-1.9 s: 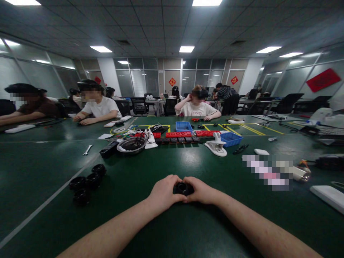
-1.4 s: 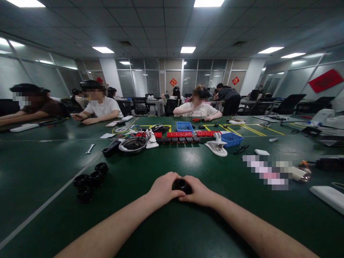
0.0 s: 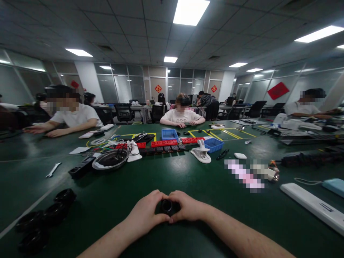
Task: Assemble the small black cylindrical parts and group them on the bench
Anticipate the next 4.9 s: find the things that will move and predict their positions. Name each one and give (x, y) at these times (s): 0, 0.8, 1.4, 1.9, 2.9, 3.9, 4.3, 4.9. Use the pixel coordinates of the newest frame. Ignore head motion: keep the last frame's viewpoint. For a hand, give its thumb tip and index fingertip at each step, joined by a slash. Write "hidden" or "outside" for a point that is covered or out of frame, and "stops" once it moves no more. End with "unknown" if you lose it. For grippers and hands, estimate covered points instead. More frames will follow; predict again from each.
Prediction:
left hand: (170, 218)/(169, 203) (168, 218)/(168, 201) (165, 221)/(169, 202) (171, 211)/(163, 199) (168, 221)/(170, 202) (167, 218)/(170, 200) (167, 219)/(169, 200) (171, 213)/(164, 198)
right hand: (169, 225)/(167, 207) (171, 221)/(167, 207) (171, 223)/(166, 209) (165, 214)/(170, 204) (171, 224)/(165, 208) (170, 222)/(166, 209) (171, 220)/(165, 209) (165, 215)/(171, 204)

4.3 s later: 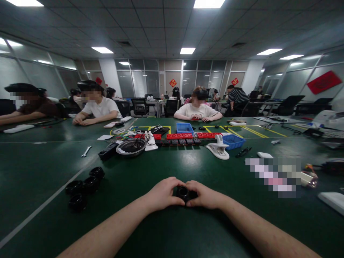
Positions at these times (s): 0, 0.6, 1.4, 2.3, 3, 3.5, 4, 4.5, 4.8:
left hand: (184, 205)/(186, 188) (188, 201)/(181, 186) (185, 204)/(185, 188) (186, 202)/(186, 187) (184, 201)/(186, 186) (187, 197)/(183, 185) (185, 202)/(185, 187) stops
right hand: (188, 207)/(181, 196) (181, 202)/(187, 193) (186, 206)/(182, 194) (185, 204)/(184, 193) (187, 204)/(183, 194) (180, 199)/(187, 190) (186, 206)/(182, 193) (186, 206)/(182, 194) (185, 205)/(185, 195)

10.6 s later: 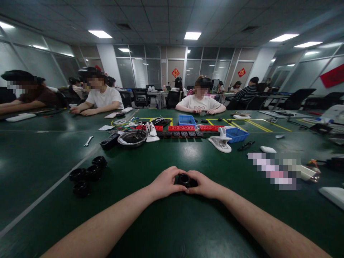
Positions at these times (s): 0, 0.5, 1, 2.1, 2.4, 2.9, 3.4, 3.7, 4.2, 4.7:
black cylindrical part with raised neck: (185, 178) (185, 179) (185, 179) (180, 179) (180, 179) (181, 179) (219, 197) (248, 170) (246, 161) (246, 160)
black cylindrical ring: (191, 183) (191, 183) (192, 182) (200, 163) (199, 164) (199, 168) stops
left hand: (188, 190)/(188, 176) (188, 190)/(187, 176) (188, 190)/(187, 177) (188, 190)/(182, 178) (187, 187)/(180, 177) (179, 195)/(180, 170) (179, 171)/(179, 168) (181, 172)/(181, 169) (181, 174)/(180, 170) (179, 173)/(178, 168)
right hand: (186, 192)/(185, 183) (185, 192)/(184, 183) (185, 192)/(186, 184) (196, 165)/(200, 157) (197, 165)/(198, 161) (182, 189)/(184, 171) (218, 208)/(212, 191) (243, 172)/(246, 170) (241, 163)/(251, 162) (199, 167)/(207, 155)

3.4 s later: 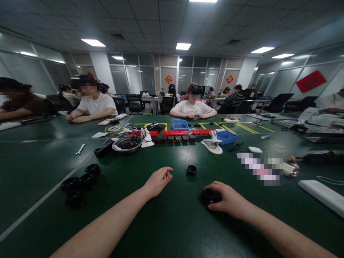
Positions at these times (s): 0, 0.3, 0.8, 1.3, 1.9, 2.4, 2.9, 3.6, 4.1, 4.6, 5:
black cylindrical part with raised neck: (211, 196) (237, 169) (235, 161) stops
black cylindrical ring: (192, 170) (192, 170) (192, 170) (192, 170) (224, 183) (253, 150) (241, 152) (237, 154) (235, 156) stops
black cylindrical part with ring: (93, 171) (93, 171) (93, 171) (93, 171) (93, 171) (93, 171) (93, 171) (93, 171) (93, 171) (91, 172) (107, 165)
left hand: (173, 173)/(174, 171) (175, 174)/(175, 172) (175, 177)/(175, 173) (174, 176)/(173, 171) (173, 176)/(172, 165) (173, 175)/(169, 162) (173, 175)/(170, 162) (173, 176)/(170, 162) (156, 176)/(156, 159) (99, 167)/(90, 166) (114, 164)/(107, 165)
right hand: (211, 207)/(205, 191) (233, 172)/(236, 170) (231, 163)/(240, 162) (192, 169)/(199, 158) (223, 188)/(217, 177) (246, 147)/(255, 144) (237, 153)/(242, 147) (227, 153)/(230, 153) (198, 174)/(203, 180) stops

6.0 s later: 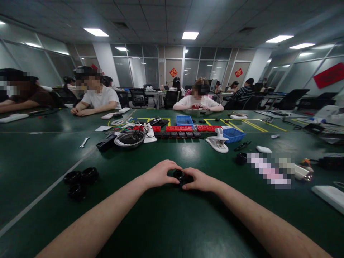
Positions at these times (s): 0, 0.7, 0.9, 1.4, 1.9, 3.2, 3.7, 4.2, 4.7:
left hand: (180, 183)/(184, 170) (187, 183)/(181, 173) (187, 183)/(183, 174) (185, 188)/(189, 174) (188, 188)/(183, 176) (187, 183)/(182, 173) (184, 186)/(187, 175) stops
right hand: (184, 189)/(178, 177) (181, 186)/(186, 179) (181, 188)/(180, 175) (188, 193)/(182, 184) (182, 191)/(187, 181) (181, 186)/(188, 180) (188, 191)/(183, 182) (186, 194)/(187, 182) (180, 191)/(182, 175)

